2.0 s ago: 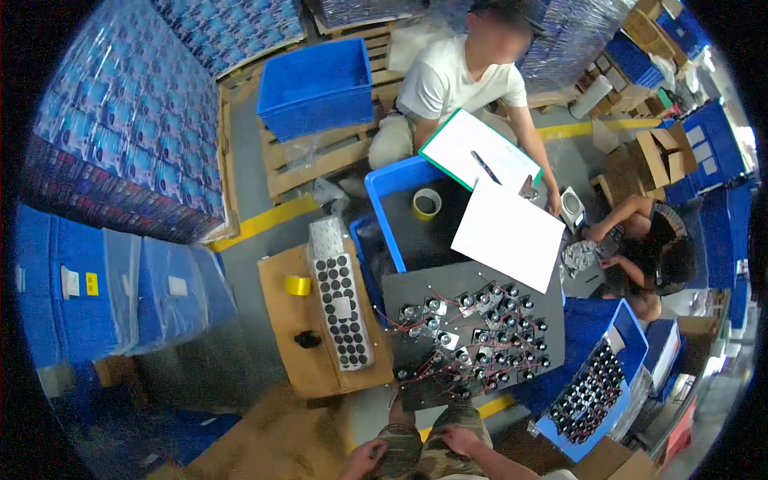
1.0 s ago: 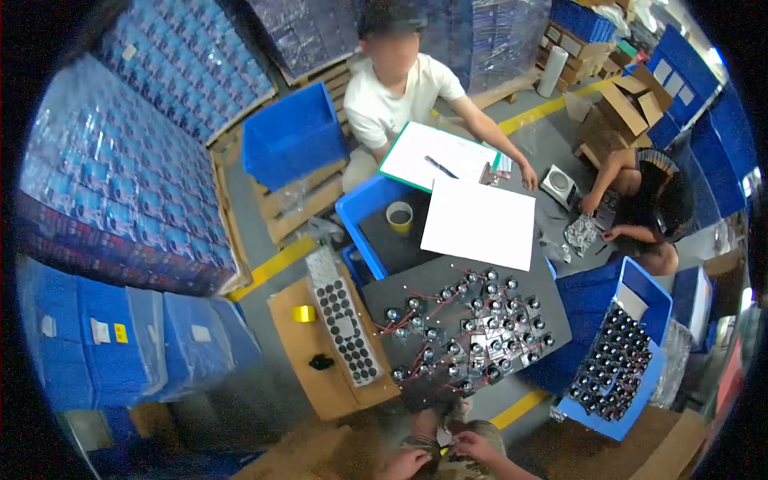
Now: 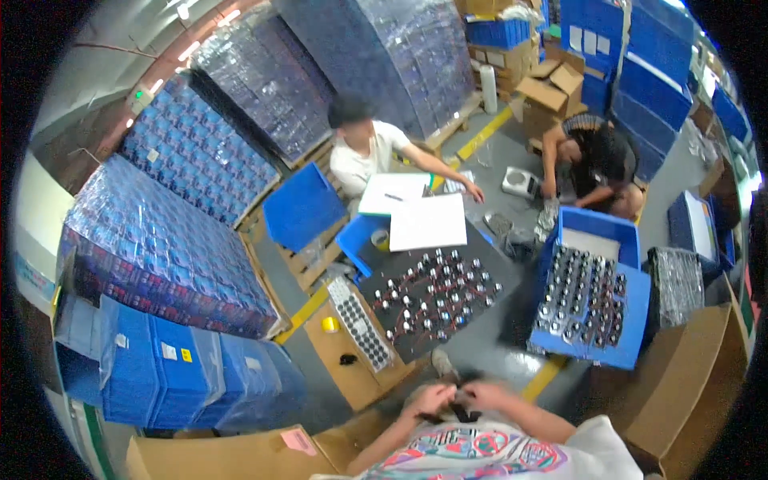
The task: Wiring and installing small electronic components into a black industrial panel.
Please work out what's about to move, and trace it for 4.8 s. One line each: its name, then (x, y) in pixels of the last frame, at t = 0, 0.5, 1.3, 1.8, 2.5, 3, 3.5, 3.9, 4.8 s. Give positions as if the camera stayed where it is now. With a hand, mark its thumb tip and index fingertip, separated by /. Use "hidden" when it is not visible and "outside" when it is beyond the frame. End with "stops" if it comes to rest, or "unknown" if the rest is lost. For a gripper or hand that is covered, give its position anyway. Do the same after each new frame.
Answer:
slim silver pen-like tool: hidden hidden (474, 366) (479, 355) (508, 308) (497, 297) (500, 290) (498, 292) (496, 322)
left hand: (450, 388)/(450, 396) (401, 436)/(400, 434) (386, 433)/(388, 433) (375, 400)/(377, 400) (438, 277)/(436, 266) (450, 269)/(448, 256) (462, 259)/(461, 249) (459, 262)/(458, 254) (442, 281)/(444, 275)
right hand: (463, 399)/(464, 393) (528, 390)/(531, 390) (483, 368)/(486, 367) (482, 364)/(486, 362) (502, 319)/(508, 314) (495, 305)/(503, 298) (498, 296)/(504, 290) (495, 301)/(503, 292) (488, 330)/(496, 322)

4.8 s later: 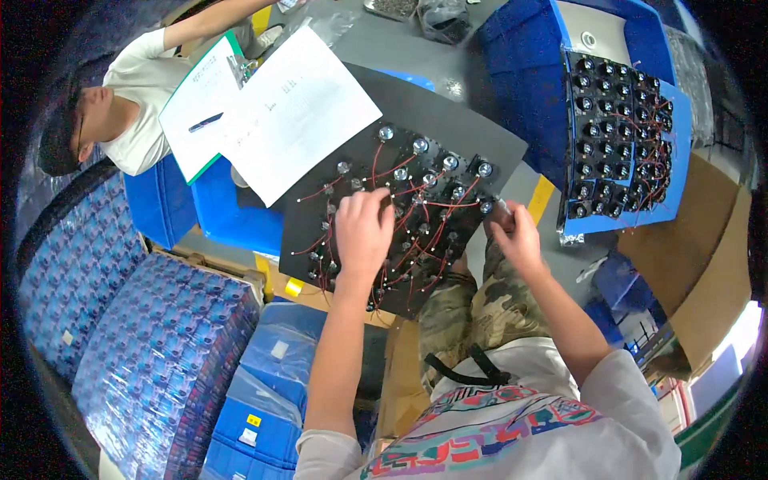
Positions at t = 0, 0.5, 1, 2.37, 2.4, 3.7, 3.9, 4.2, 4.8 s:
slim silver pen-like tool: (503, 206) (495, 198) (490, 197) (482, 202) (482, 201) (492, 196) (502, 218) (502, 230) (492, 227)
small black speaker with red wire: (401, 175) (400, 174) (400, 173) (387, 161) stops
left hand: (388, 206)/(384, 192) (397, 186)/(391, 164) (400, 183)/(395, 162) (372, 192)/(374, 171) (372, 196)/(372, 174) (336, 202)/(329, 183) (332, 184)/(331, 165) (354, 195)/(350, 173) (361, 197)/(354, 181)
right hand: (496, 225)/(504, 207) (483, 216)/(495, 198) (480, 216)/(492, 199) (474, 215)/(490, 203) (473, 214)/(490, 202) (486, 211)/(496, 190) (494, 228)/(500, 213) (495, 239)/(500, 228) (491, 238)/(493, 227)

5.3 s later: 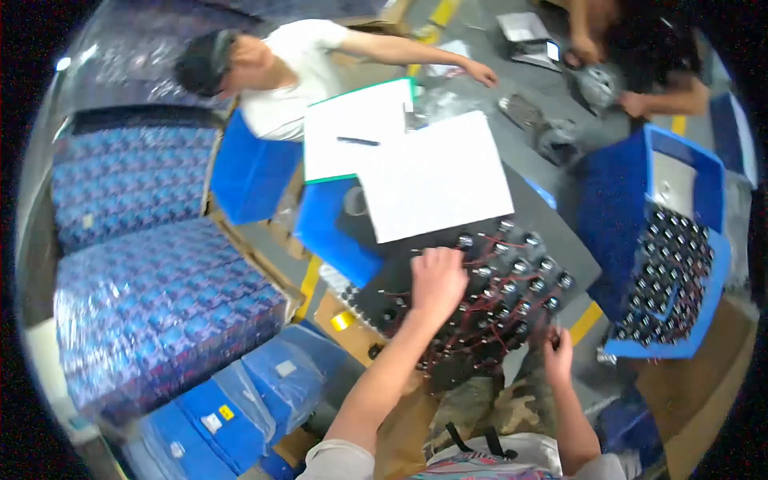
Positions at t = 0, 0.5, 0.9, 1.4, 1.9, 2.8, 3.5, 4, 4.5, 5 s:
slim silver pen-like tool: (554, 336) (551, 330) (550, 330) (560, 330) (579, 273) (576, 227) (516, 211) (587, 246) (569, 316) (562, 326)
small black speaker with red wire: hidden (422, 254) (526, 202) (516, 213) stops
small black speaker with red wire: hidden (463, 241) (463, 241) (463, 241) (463, 241) (449, 234) (470, 257) (459, 255) (458, 231) (470, 237)
left hand: (458, 273)/(454, 259) (424, 259)/(416, 243) (514, 213)/(521, 201) (482, 212)/(502, 196) (452, 220)/(453, 202) (451, 242)/(444, 226) (471, 266)/(463, 250) (465, 263)/(453, 248) (457, 236)/(450, 221) (467, 244)/(467, 224)
right hand: (544, 342)/(549, 333) (542, 343)/(547, 332) (543, 345)/(549, 333) (553, 344)/(557, 332) (568, 285)/(565, 276) (567, 248)/(565, 231) (530, 229)/(522, 213) (575, 271)/(569, 257) (556, 330)/(555, 323) (545, 334)/(546, 326)

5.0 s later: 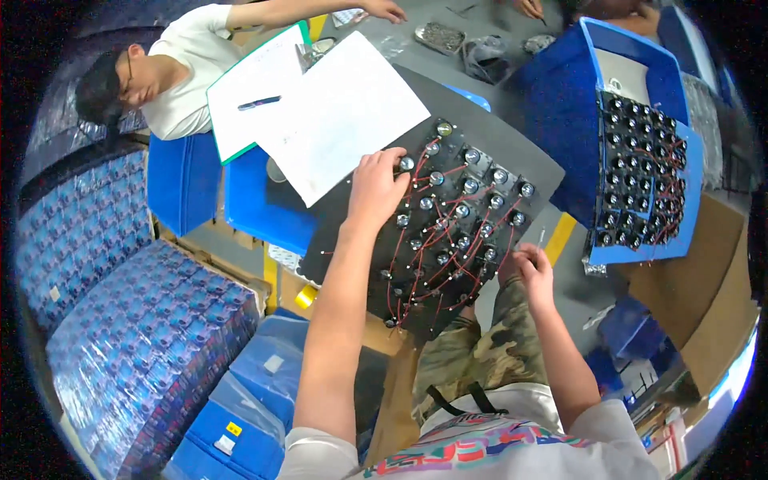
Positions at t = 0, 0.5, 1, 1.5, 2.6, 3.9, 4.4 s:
slim silver pen-like tool: (539, 244) (538, 245) (540, 233) (543, 229) (546, 202) (526, 214) (518, 215)
small black speaker with red wire: (437, 178) (437, 178) (437, 178) (437, 178) hidden (441, 163) (436, 168)
left hand: (405, 174)/(400, 152) (392, 190)/(393, 168) (428, 211)/(438, 190) (437, 211)/(448, 183) (470, 186)/(477, 162) (439, 185)/(439, 167) (423, 186)/(426, 170)
right hand: (522, 256)/(521, 247) (517, 253)/(516, 243) (520, 245)/(523, 228) (520, 243)/(528, 227) (523, 221)/(527, 203) (510, 235)/(522, 219) (511, 233)/(522, 218)

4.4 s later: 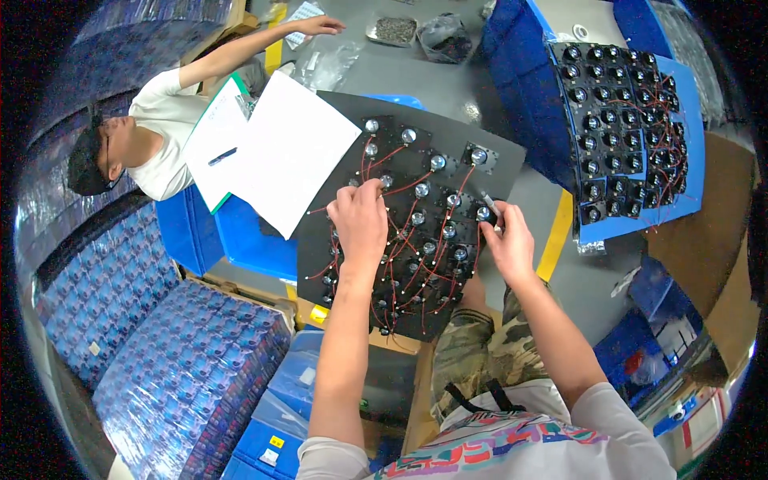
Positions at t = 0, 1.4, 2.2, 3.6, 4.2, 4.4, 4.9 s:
slim silver pen-like tool: (490, 204) (428, 138) (394, 127) (439, 120) (548, 186) (542, 204) (533, 196)
left hand: (381, 199)/(378, 184) (375, 178)/(371, 150) (408, 183)/(388, 166) (462, 189)/(425, 180) (467, 219)/(436, 198) (467, 220)/(448, 199) (459, 213)/(447, 188)
right hand: (486, 225)/(495, 207) (452, 160)/(444, 122) (421, 142)/(404, 109) (457, 133)/(451, 121) (534, 217)/(535, 208) (523, 230)/(526, 219) (509, 216)/(510, 209)

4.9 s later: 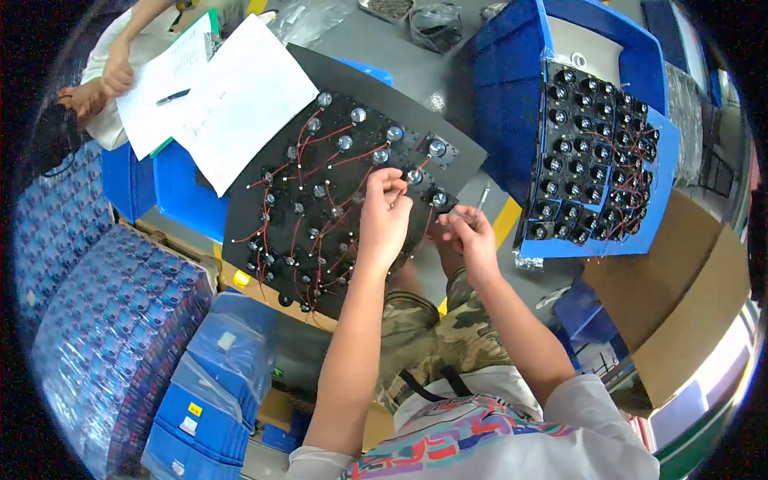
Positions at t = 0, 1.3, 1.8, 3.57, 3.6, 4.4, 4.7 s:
slim silver pen-like tool: (482, 200) (433, 268) (387, 219) (465, 168) (465, 168) (478, 171) (514, 180)
small black speaker with red wire: (438, 198) (438, 198) (432, 195) (461, 176) stops
left hand: (403, 201)/(396, 173) (369, 291)/(364, 279) (432, 281)/(437, 267) (419, 221)/(400, 198) (419, 221)/(399, 198) (423, 218)/(384, 188) (332, 218)/(322, 199)
right hand: (453, 215)/(455, 207) (426, 273)/(429, 256) (417, 222)/(404, 209) (471, 183)/(467, 163) (471, 183)/(466, 162) (476, 185)/(469, 158) (492, 195)/(493, 175)

